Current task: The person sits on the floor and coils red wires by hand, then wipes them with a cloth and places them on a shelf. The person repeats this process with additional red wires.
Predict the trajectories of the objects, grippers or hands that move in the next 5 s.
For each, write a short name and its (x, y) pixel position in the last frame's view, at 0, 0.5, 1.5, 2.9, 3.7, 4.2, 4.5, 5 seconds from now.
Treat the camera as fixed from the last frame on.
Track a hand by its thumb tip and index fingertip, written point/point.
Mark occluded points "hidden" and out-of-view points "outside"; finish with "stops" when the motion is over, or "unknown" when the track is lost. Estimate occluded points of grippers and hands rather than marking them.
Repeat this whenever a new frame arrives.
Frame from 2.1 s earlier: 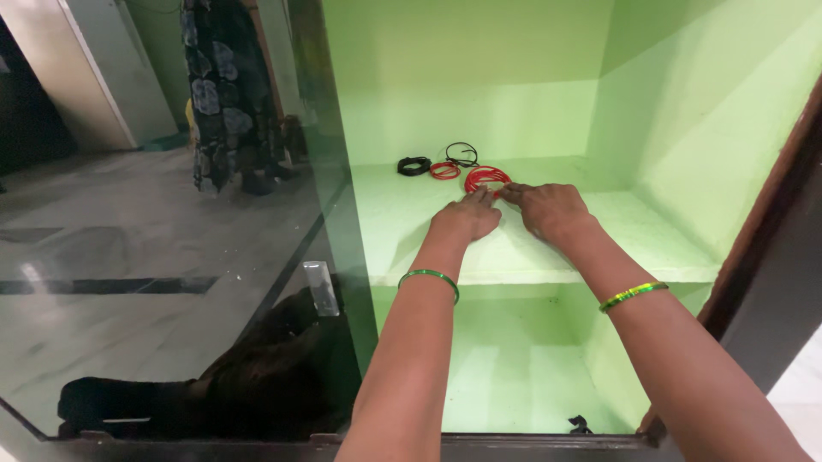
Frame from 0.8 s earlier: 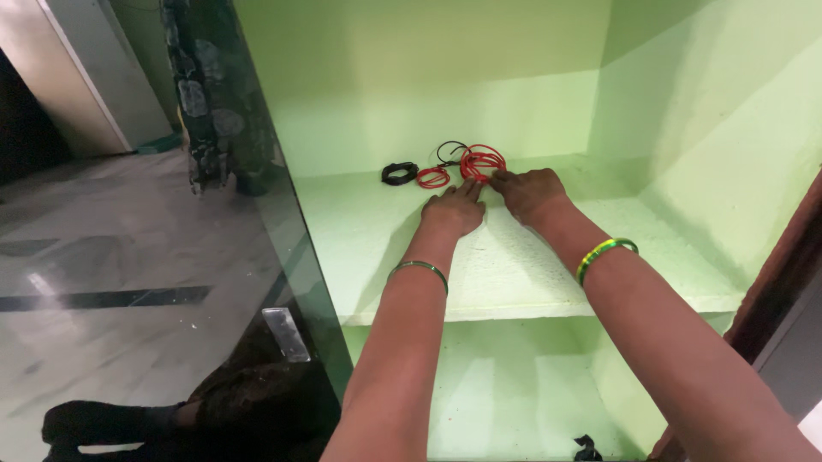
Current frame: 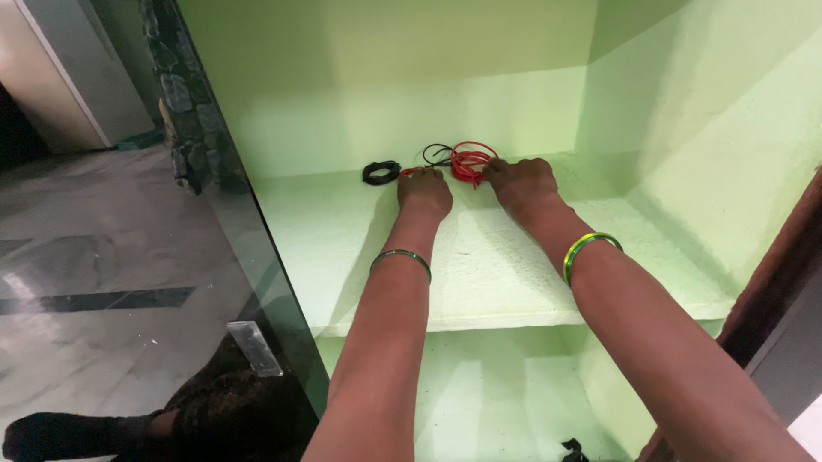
pink and purple patterned cloth: hidden (516, 214) (504, 195) (522, 350) outside outside outside outside
left hand: (439, 188)/(435, 173) (445, 189)/(444, 166) (462, 209)/(447, 192) (468, 275)/(463, 261) outside outside outside outside
right hand: (509, 184)/(487, 166) (519, 199)/(491, 172) (507, 210)/(514, 193) (539, 358)/(506, 317) outside outside outside outside

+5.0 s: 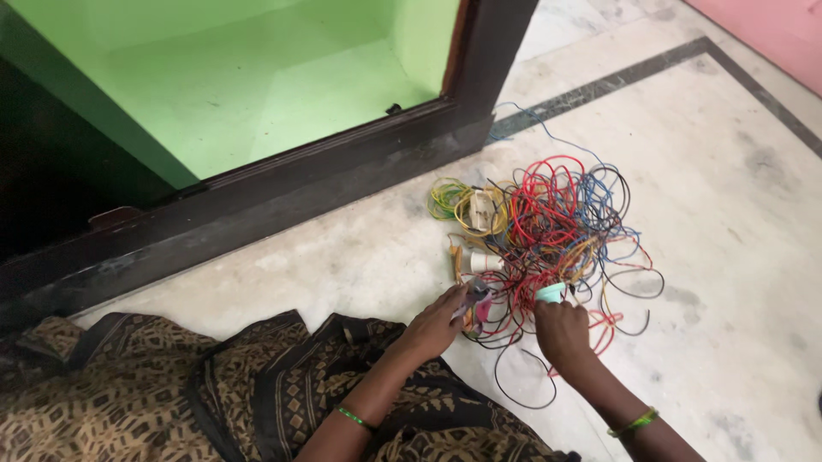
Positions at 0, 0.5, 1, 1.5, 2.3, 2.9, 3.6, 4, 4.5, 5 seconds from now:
pink and purple patterned cloth: (477, 305) (437, 317) stops
short red wire: (593, 327) (494, 198) (474, 86) (332, 208) (214, 290) (202, 323) (236, 336) (253, 313) (255, 306) (182, 267)
left hand: (461, 317)/(464, 281) (455, 281)/(461, 245) (346, 258)/(339, 221) (305, 280)/(368, 270) (309, 275)/(329, 267) (247, 278)/(242, 241) (304, 289)/(326, 266) (305, 293)/(332, 300) (306, 280)/(264, 209) (281, 254)/(273, 189)
right hand: (543, 314)/(544, 315) (532, 178)/(510, 194) (542, 71)/(499, 74) (432, 180)/(411, 169) (329, 226)/(304, 192) (327, 325)/(337, 311) (356, 283)/(336, 271) (346, 227)/(331, 219) (337, 283)/(327, 288) (375, 281)/(354, 267)

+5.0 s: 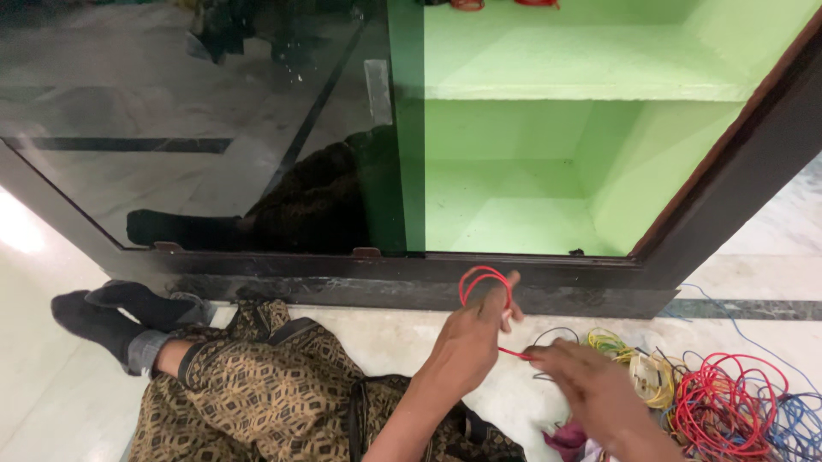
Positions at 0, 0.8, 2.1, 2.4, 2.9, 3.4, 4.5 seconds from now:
short red wire: (487, 295) (573, 263) (514, 244) (526, 253) (547, 281) (562, 311) (539, 305)
left hand: (501, 316)/(514, 273) (591, 266)/(613, 268) (553, 249)/(529, 198) (560, 272)/(562, 235) (556, 298)/(556, 312) (566, 319)/(575, 335) (500, 264)/(530, 292)
right hand: (546, 372)/(533, 353) (592, 266)/(579, 245) (563, 308)/(561, 288) (566, 305)/(573, 290) (575, 302)/(577, 289) (592, 317)/(557, 277) (568, 309)/(566, 280)

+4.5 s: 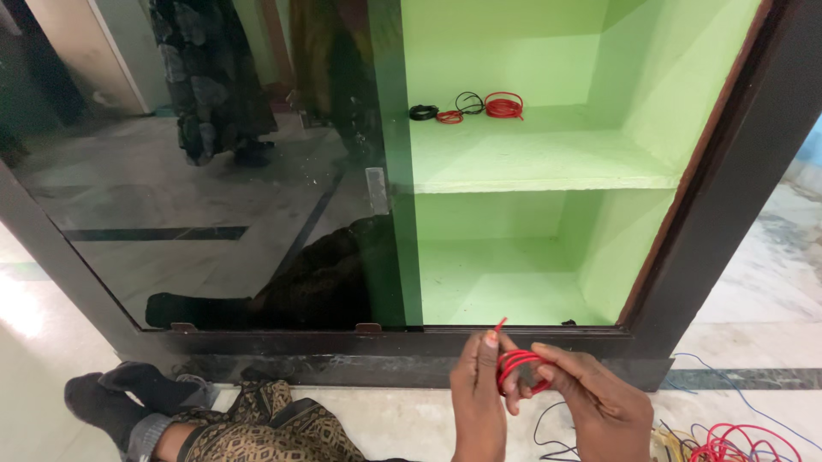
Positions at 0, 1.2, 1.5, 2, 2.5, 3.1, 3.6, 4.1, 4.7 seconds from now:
short red wire: (521, 371) (524, 365) (519, 379) (514, 380) (533, 397) (539, 415) (543, 409) (534, 417) (528, 412)
left hand: (484, 332)/(513, 358) (510, 359)/(511, 345) (499, 355)/(505, 355) (503, 355)/(506, 360) (487, 348)/(517, 357) (513, 396)/(534, 406) (524, 418)/(520, 399) (517, 429)/(520, 408) (535, 431)/(519, 409)
right hand: (548, 375)/(544, 347) (554, 365)/(547, 343) (549, 391)/(533, 378) (536, 382)/(539, 341) (547, 377)/(544, 358) (549, 389)/(545, 376) (551, 383)/(545, 367) (536, 385)/(529, 374) (530, 384)/(525, 372)

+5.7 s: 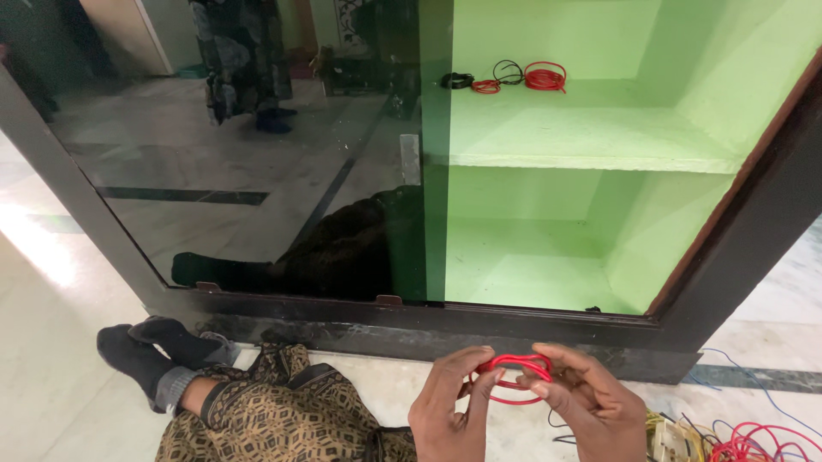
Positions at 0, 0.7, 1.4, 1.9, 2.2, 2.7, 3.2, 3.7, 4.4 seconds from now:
short red wire: (514, 377) (538, 380) (537, 384) (522, 388) (513, 382) (517, 388) (531, 391) (513, 389) (516, 410)
left hand: (496, 371)/(487, 354) (522, 403)/(521, 379) (524, 401)/(524, 388) (500, 382)/(507, 382) (491, 376)/(496, 373) (504, 382)/(505, 367) (522, 395)/(516, 380) (491, 399)/(495, 381) (495, 391)/(499, 392)
right hand: (542, 388)/(543, 349) (569, 371)/(565, 351) (553, 372)/(548, 350) (546, 381)/(537, 358) (546, 378)/(540, 364) (531, 378)/(538, 369) (541, 377)/(545, 361) (550, 391)/(524, 373) (545, 377)/(532, 377)

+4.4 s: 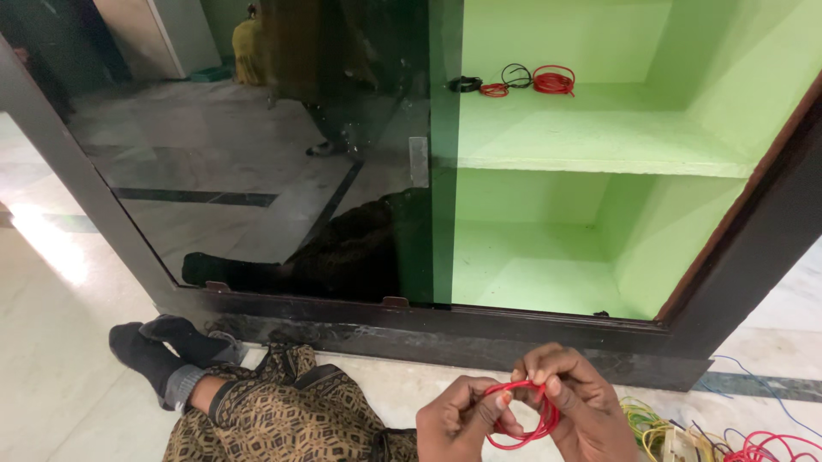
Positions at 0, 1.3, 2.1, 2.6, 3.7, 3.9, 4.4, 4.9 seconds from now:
pink and purple patterned cloth: hidden hidden hidden outside outside outside outside (589, 445)
short red wire: (521, 412) (508, 400) (512, 400) (530, 403) (553, 399) (542, 389) (537, 383) (527, 371)
left hand: (500, 392)/(505, 393) (486, 385)/(495, 376) (501, 395)/(502, 381) (530, 421)/(547, 427) (559, 428)/(571, 440) (550, 416)/(560, 425) (549, 410)/(556, 416) (537, 407)/(548, 404)
right hand: (551, 379)/(538, 378) (529, 387)/(522, 374) (525, 395)/(520, 373) (549, 386)/(540, 372) outside outside outside (598, 430)/(614, 418)

